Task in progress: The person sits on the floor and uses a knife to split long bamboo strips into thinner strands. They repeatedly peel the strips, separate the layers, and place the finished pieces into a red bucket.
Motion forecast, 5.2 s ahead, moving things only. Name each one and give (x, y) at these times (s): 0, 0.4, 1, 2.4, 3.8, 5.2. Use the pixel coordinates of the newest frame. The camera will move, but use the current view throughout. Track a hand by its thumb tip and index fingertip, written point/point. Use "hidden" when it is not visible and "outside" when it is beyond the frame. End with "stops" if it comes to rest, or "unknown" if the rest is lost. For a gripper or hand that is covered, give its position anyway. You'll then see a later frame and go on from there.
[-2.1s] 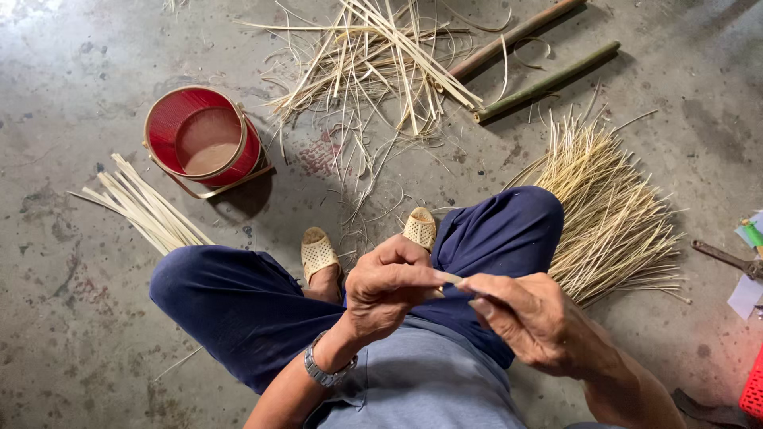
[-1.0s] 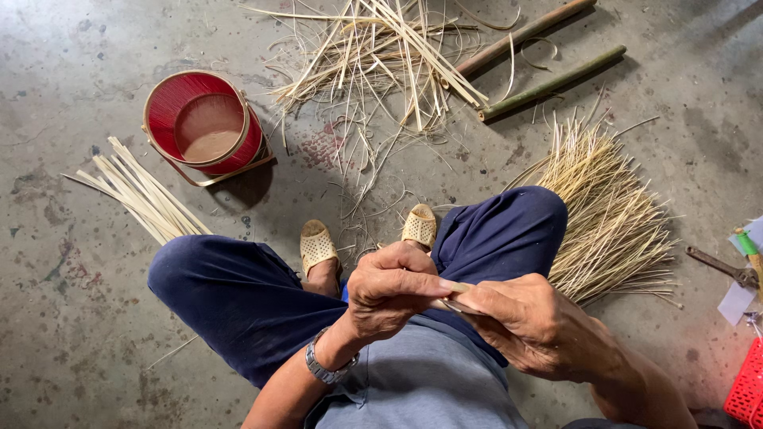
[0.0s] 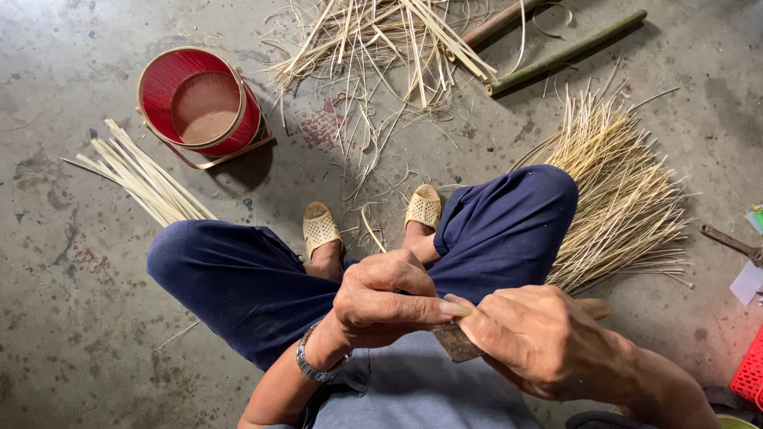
broad-bladed knife with wooden handle: (475, 336) (467, 324) (466, 320) (486, 291) (497, 255) (532, 230)
thin pale bamboo strip: (384, 253) (387, 254) (387, 254) (445, 279) (450, 235) (461, 221)
left hand: (450, 327)/(451, 308) (450, 323)/(451, 301) (452, 317)/(452, 294) (439, 288)/(434, 268) (446, 247)/(448, 242) (419, 234)/(425, 237)
right hand: (472, 342)/(457, 308) (475, 339)/(457, 312) (476, 333)/(457, 307) (471, 299)/(466, 283) (466, 233)/(463, 235) (513, 208)/(505, 211)

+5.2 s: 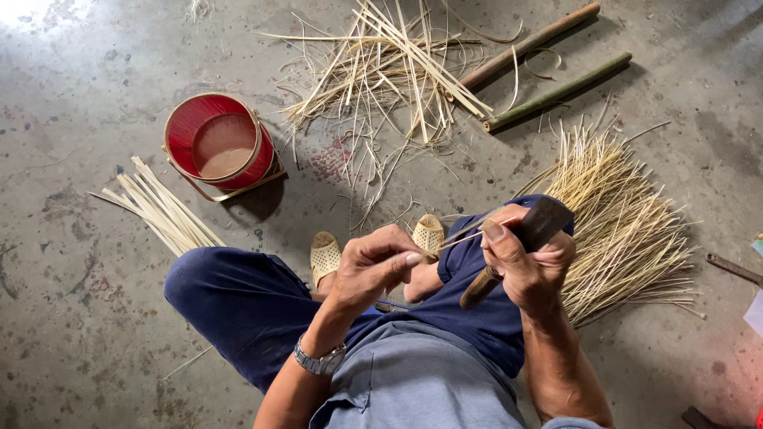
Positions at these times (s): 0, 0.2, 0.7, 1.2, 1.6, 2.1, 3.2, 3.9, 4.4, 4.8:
broad-bladed knife with wooden handle: (515, 248) (522, 245) (484, 245) (501, 231) (509, 225) (478, 230) (531, 236) (486, 222) (504, 220) (492, 228)
thin pale bamboo strip: (451, 241) (452, 238) (463, 208) (452, 215) (459, 212) (500, 162) (558, 128) (579, 154) (586, 162) (583, 165)
left hand: (413, 254)/(419, 257) (403, 233)/(410, 239) (423, 237)/(432, 230) (395, 218)/(409, 219) (400, 225)/(409, 228) (411, 227)/(417, 230) (395, 215)/(390, 202) (398, 211)/(404, 206) (405, 224)/(406, 217) (407, 223)/(411, 216)
right hand: (496, 227)/(490, 230) (502, 222)/(496, 228) (456, 219)/(453, 216) (479, 201)/(473, 204) (497, 190)/(487, 193) (449, 201)/(442, 207) (523, 212)/(522, 173) (456, 192)/(450, 190) (482, 185)/(476, 193) (464, 201)/(460, 196)

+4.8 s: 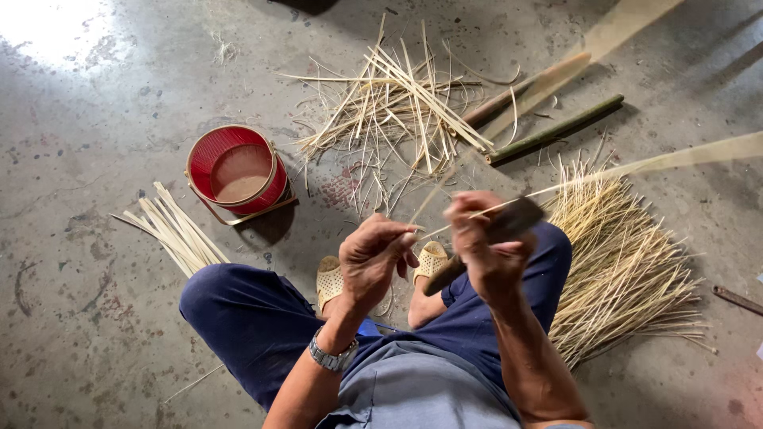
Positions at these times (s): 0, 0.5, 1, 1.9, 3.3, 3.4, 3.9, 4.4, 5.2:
broad-bladed knife with wooden handle: (486, 242) (475, 240) (483, 238) (479, 241) (475, 238) (480, 236) (449, 256) (462, 249) (443, 259)
thin pale bamboo strip: (566, 184) (569, 180) (577, 182) (575, 166) (566, 141) (566, 141) (557, 158) (556, 155) (542, 129)
left hand: (409, 238)/(412, 233) (400, 241)/(404, 244) (389, 234)/(396, 237) (394, 241)/(404, 236) (403, 259)/(406, 252) (405, 263)/(408, 259) (392, 256)/(396, 262) stops
right hand: (460, 216)/(457, 212) (445, 212)/(439, 210) (459, 213)/(451, 206) (452, 214)/(449, 214) (451, 207)/(446, 210) (454, 209)/(447, 209) (422, 232)/(417, 234) (438, 221)/(434, 224) (411, 234)/(410, 237)

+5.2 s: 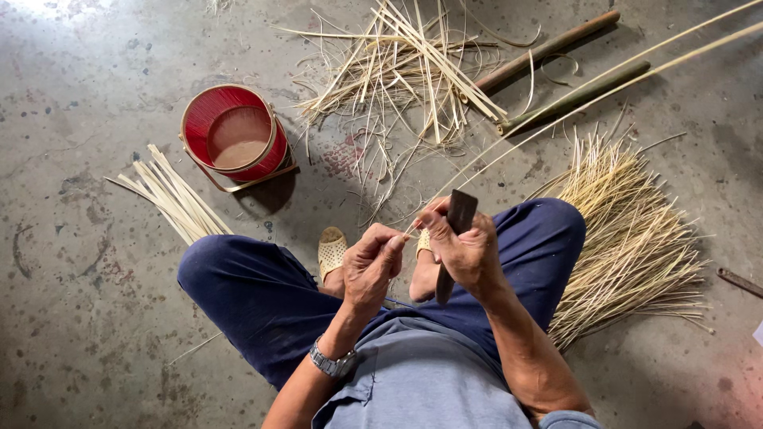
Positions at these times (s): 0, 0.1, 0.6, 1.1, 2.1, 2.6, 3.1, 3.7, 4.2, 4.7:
broad-bladed knife with wooden handle: (454, 244) (446, 248) (448, 248) (477, 238) (619, 258) (564, 292) (552, 308) (454, 272) (443, 265) (415, 246)
thin pale bamboo strip: (572, 107) (571, 109) (575, 138) (596, 136) (652, 160) hidden hidden hidden hidden hidden
left hand: (397, 242)/(403, 242) (396, 241)/(402, 244) (378, 234)/(386, 230) (375, 233)/(390, 226) (383, 253)/(391, 242) unknown
right hand: (422, 217)/(420, 220) (416, 222)/(414, 225) (418, 223)/(416, 225) (457, 207)/(452, 209) (614, 212)/(611, 221) (549, 269)/(544, 279) (556, 263)/(549, 267) (435, 241)/(416, 244) (413, 244)/(404, 252) (388, 241)/(376, 250)

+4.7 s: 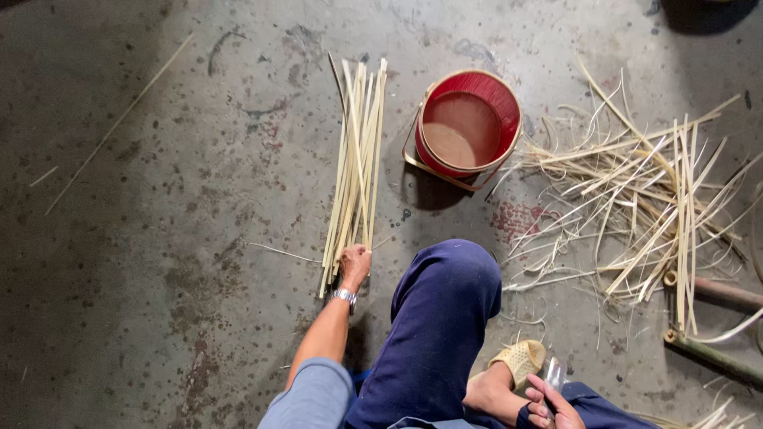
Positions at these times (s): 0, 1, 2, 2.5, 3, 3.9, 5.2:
broad-bladed knife with wooden handle: (552, 387) (588, 400) outside outside outside outside outside
wide flat bamboo strip: (371, 179) (582, 220) outside outside outside outside outside
left hand: (372, 246)/(369, 246) (530, 248)/(557, 224) outside outside outside outside outside
right hand: (531, 354)/(503, 340) (554, 400)/(552, 390) outside outside outside outside outside

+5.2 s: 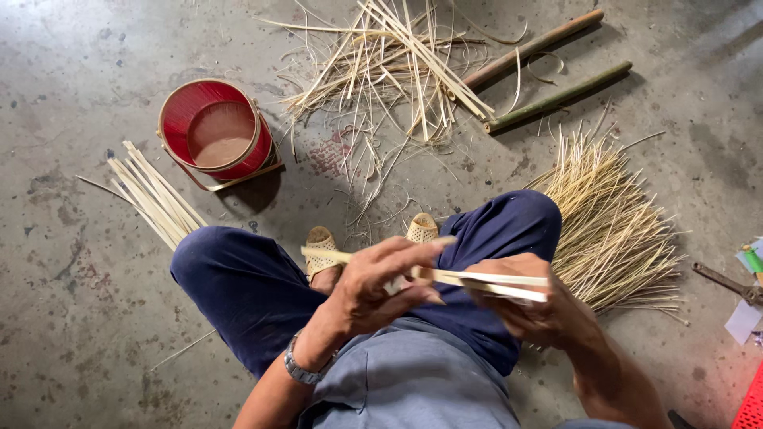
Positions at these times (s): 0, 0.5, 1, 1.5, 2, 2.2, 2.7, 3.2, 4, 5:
broad-bladed knife with wooden handle: (489, 288) (493, 282) (498, 263) (478, 269) (492, 251) (474, 261) (467, 256) (445, 264) (444, 257) (483, 261)
wide flat bamboo strip: (417, 273) (463, 276) (532, 260) (541, 259) (540, 245) (550, 250) (572, 229) (580, 240) (571, 201) (570, 143)
left hand: (431, 298)/(435, 251) (419, 280)/(424, 254) (414, 278)/(419, 245) (425, 281)/(425, 257) (407, 275)/(405, 245) (407, 277)/(407, 253) (410, 284)/(408, 243) (409, 279)/(411, 252) (407, 288)/(420, 269) (410, 275)/(419, 267)
right hand: (471, 295)/(466, 285) (485, 287)/(479, 278) (494, 282)/(483, 263) (465, 284)/(455, 270) (489, 266)/(477, 255) (471, 278)/(465, 269) (464, 273)/(450, 266) (445, 280)/(444, 279) (448, 276)/(443, 278) (458, 250)/(449, 250)

